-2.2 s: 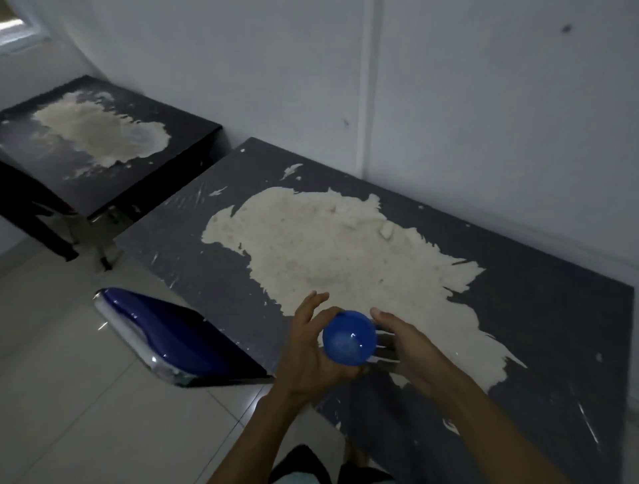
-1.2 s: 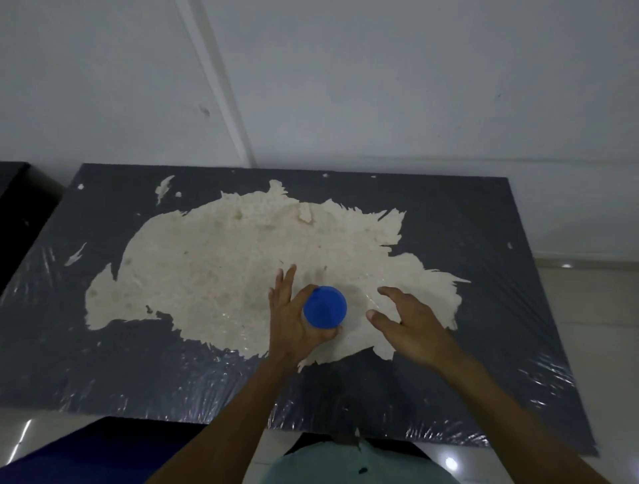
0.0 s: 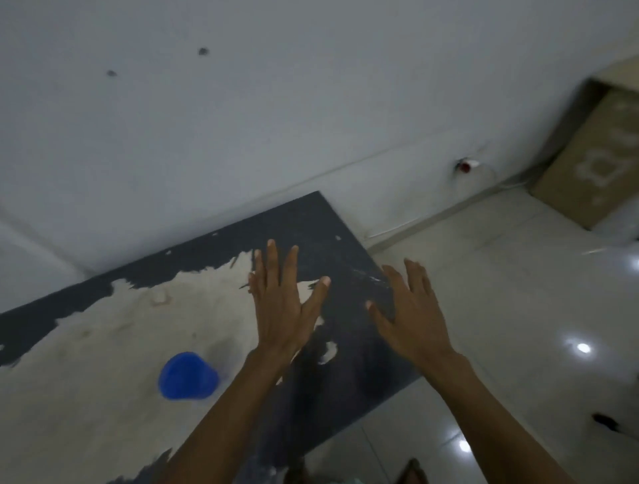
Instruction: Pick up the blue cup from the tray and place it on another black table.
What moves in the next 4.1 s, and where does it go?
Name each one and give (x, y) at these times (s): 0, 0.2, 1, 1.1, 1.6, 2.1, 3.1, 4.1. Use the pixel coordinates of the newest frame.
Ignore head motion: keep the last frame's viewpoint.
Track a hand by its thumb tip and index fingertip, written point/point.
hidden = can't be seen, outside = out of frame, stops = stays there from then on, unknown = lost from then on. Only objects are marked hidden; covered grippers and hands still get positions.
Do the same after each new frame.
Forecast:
left hand: (326, 277)/(293, 244) (462, 252)/(422, 214) outside outside outside outside outside outside
right hand: (368, 299)/(386, 262) (482, 284)/(508, 247) outside outside outside outside outside outside

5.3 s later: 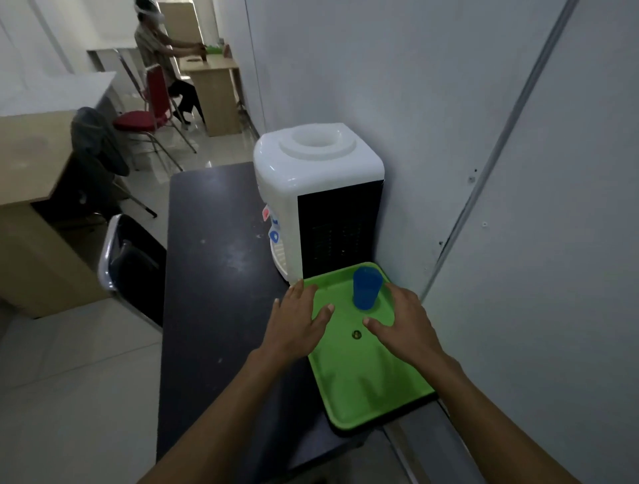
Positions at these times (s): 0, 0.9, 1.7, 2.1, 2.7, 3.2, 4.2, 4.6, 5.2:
blue plastic cup: (366, 287) (367, 285) (363, 293) (375, 316) outside hidden hidden hidden hidden
left hand: (330, 302)/(315, 282) (330, 274)/(323, 269) (320, 275)/(312, 271) (348, 287)/(349, 299) outside unknown
right hand: (365, 318)/(386, 281) (349, 289)/(373, 275) (349, 300)/(369, 276) (349, 325)/(382, 296) outside unknown

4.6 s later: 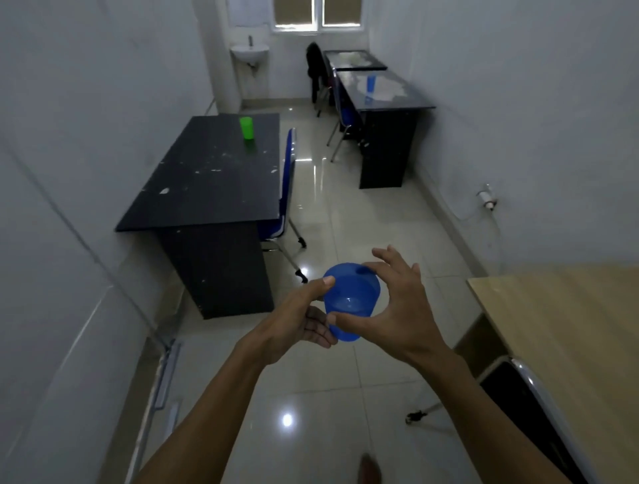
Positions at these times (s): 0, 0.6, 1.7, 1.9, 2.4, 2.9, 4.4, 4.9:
blue plastic cup: (350, 297) (384, 159) (367, 82) (363, 73) (343, 67) (327, 57) (303, 40) (302, 33)
left hand: (333, 281)/(343, 301) (371, 145)/(375, 169) (360, 73)/(362, 88) (356, 65)/(358, 79) (337, 60)/(339, 73) (321, 51)/(324, 64) (300, 35)/(302, 44) (299, 29)/(301, 37)
right hand: (332, 318)/(356, 265) (377, 162)/(386, 143) (362, 81)/(367, 75) (361, 69)/(363, 67) (339, 68)/(343, 60) (323, 56)/(326, 52) (300, 40)/(304, 36) (299, 32)/(302, 30)

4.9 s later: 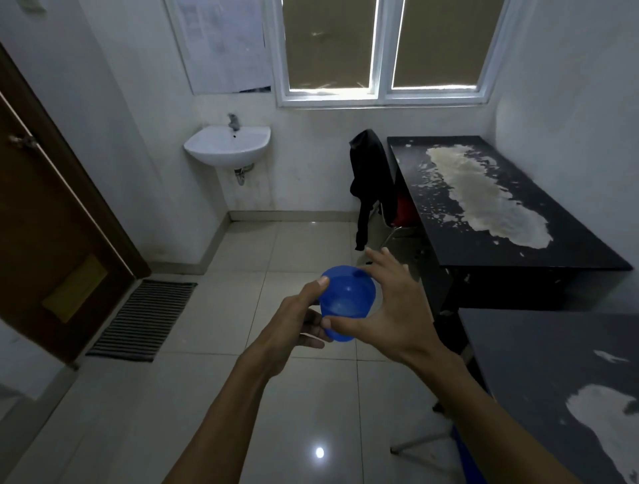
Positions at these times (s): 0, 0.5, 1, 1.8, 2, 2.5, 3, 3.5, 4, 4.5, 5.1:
blue plastic cup: (346, 299) (346, 200) (356, 150) (407, 114) (423, 111) (461, 102) (485, 115) (490, 147) (476, 172) (470, 180) (472, 179)
left hand: (325, 282)/(337, 295) (333, 185)/(342, 206) (348, 137)/(354, 156) (403, 104)/(408, 118) (420, 102)/(424, 116) (461, 94)/(463, 107) (489, 106)/(489, 121) (493, 142)/(490, 152) (479, 167)/(476, 177) (471, 176)/(471, 182) (472, 174)/(472, 178)
right hand: (326, 320)/(351, 267) (332, 208)/(350, 183) (344, 152)/(362, 138) (397, 114)/(414, 107) (412, 110)/(430, 105) (448, 99)/(472, 96) (472, 109)/(500, 113) (476, 144)/(502, 144) (466, 167)/(486, 171) (461, 174)/(480, 178) (460, 175)/(479, 180)

